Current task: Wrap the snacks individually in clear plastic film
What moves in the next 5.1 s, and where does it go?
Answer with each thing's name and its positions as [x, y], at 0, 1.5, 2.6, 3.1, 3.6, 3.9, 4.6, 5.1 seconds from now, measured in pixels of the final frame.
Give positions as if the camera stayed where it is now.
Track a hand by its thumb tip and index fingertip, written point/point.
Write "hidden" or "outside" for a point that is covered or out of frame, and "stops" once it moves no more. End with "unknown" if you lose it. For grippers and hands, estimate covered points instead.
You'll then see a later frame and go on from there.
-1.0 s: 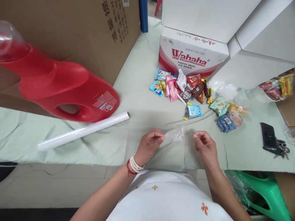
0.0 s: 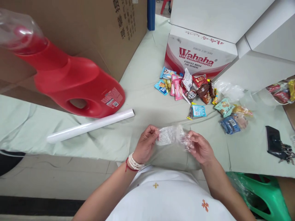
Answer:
clear plastic film sheet: [173, 136] [177, 136] [176, 149] [175, 141] [175, 139] [174, 139] stops
left hand: [159, 130]/[157, 135] [171, 144]/[173, 143] [168, 131]/[169, 148] [171, 120]/[171, 126] [165, 117]/[167, 124] [166, 124]/[168, 120] [177, 114]/[174, 120] [175, 117]/[170, 120]
right hand: [190, 138]/[191, 140] [185, 132]/[182, 133] [187, 127]/[185, 134] [182, 132]/[182, 141] [188, 120]/[187, 124] [184, 120]/[182, 120] [183, 129]/[176, 126] [184, 127]/[181, 126]

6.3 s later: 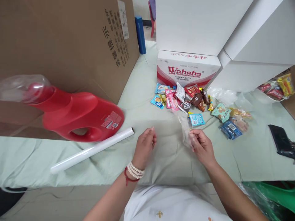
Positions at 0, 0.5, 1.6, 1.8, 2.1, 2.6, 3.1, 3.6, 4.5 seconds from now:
clear plastic film sheet: [185, 129] [175, 138] [170, 130] [173, 130] [177, 135] [182, 142] [182, 150] [181, 146] [177, 142]
left hand: [155, 127]/[157, 140] [164, 128]/[164, 134] [152, 135]/[150, 137] [152, 140]/[151, 137] [153, 150]/[165, 146] [161, 148]/[156, 155] [156, 167]/[158, 153] [156, 146]/[161, 143] [158, 133]/[155, 121]
right hand: [191, 134]/[189, 135] [193, 141]/[191, 141] [195, 135]/[194, 132] [199, 137]/[199, 135] [203, 148]/[202, 144] [212, 149]/[212, 144] [207, 181]/[202, 185] [158, 182]/[151, 181] [162, 190]/[153, 177]

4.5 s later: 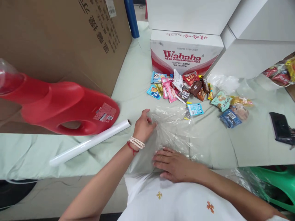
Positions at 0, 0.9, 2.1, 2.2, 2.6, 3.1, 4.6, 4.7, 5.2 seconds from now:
clear plastic film sheet: [175, 133] [177, 136] [174, 140] stops
dark brown snack packet: [196, 88] [196, 88] [196, 88] [197, 86] [197, 90] [203, 82] [169, 133] [168, 134] [171, 135]
left hand: [155, 123]/[152, 112] [151, 137]/[152, 140] [170, 142]/[164, 124] [170, 141]/[165, 124] [170, 142]/[165, 124] [171, 142]/[165, 124] [163, 147]/[157, 124] [163, 147]/[157, 124] [154, 141]/[159, 131]
right hand: [160, 177]/[152, 166] [160, 180]/[152, 173] [196, 100]/[197, 100] [194, 89]/[200, 91] [193, 98]/[198, 98] [199, 88]/[205, 88] [173, 140]/[173, 131] [174, 139]/[173, 132] [178, 148]/[178, 136]

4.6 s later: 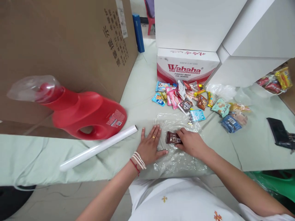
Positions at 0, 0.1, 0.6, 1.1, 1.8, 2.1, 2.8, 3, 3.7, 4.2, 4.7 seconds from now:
clear plastic film sheet: [178, 147] [178, 147] [178, 147] [175, 144] [176, 131] [176, 133] [178, 136] [176, 138] [186, 138] [183, 139] [176, 135]
dark brown snack packet: [174, 138] [173, 138] [177, 139] [177, 138] [178, 137] [178, 137] [172, 137] [172, 138] [181, 138] [181, 139] [175, 134]
left hand: [168, 152]/[162, 130] [168, 152]/[162, 130] [160, 146]/[165, 135] [155, 171]/[162, 161] [163, 139]/[169, 133] [174, 139]/[176, 133] [159, 140]/[163, 137] [153, 141]/[158, 139] [174, 135]/[176, 135] [176, 138]/[171, 136] [181, 147]/[182, 137]
right hand: [178, 144]/[177, 136] [179, 144]/[178, 136] [183, 152]/[182, 141] [198, 152]/[197, 156] [180, 120]/[177, 113] [176, 121]/[173, 121] [176, 143]/[172, 144] [177, 146]/[171, 140] [181, 154]/[178, 156] [194, 140]/[193, 138] [182, 141]/[179, 137]

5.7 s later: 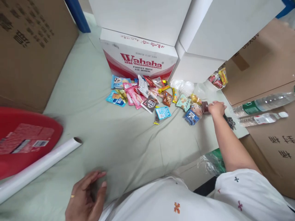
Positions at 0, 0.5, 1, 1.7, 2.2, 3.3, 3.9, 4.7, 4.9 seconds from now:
clear plastic film sheet: hidden [176, 81] [185, 90] [157, 142] [151, 143] [143, 148] [145, 152] [149, 149] [150, 151]
left hand: [106, 181]/[101, 173] [102, 184]/[103, 178] [102, 178]/[105, 174] [140, 142]/[140, 133] [137, 159]/[140, 165] [126, 152]/[126, 154] [144, 166]/[149, 160] [147, 143]/[145, 143] [140, 139]/[144, 146]

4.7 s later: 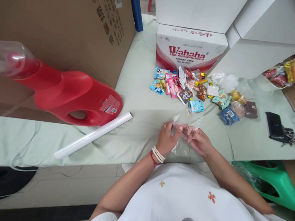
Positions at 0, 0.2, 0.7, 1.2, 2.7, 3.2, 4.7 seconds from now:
clear plastic film sheet: [183, 133] [184, 135] [182, 132] [174, 132] [176, 122] [178, 135] [176, 136]
left hand: [181, 127]/[178, 127] [177, 122]/[177, 130] [162, 119]/[163, 127] [152, 121]/[150, 128] [154, 123]/[151, 127] [151, 130]/[146, 133] [160, 126]/[152, 113]
right hand: [188, 136]/[191, 138] [193, 135]/[195, 137] [198, 126]/[203, 128] [196, 128]/[197, 132] [191, 96]/[193, 98] [192, 102]/[190, 101] [184, 112]/[185, 114]

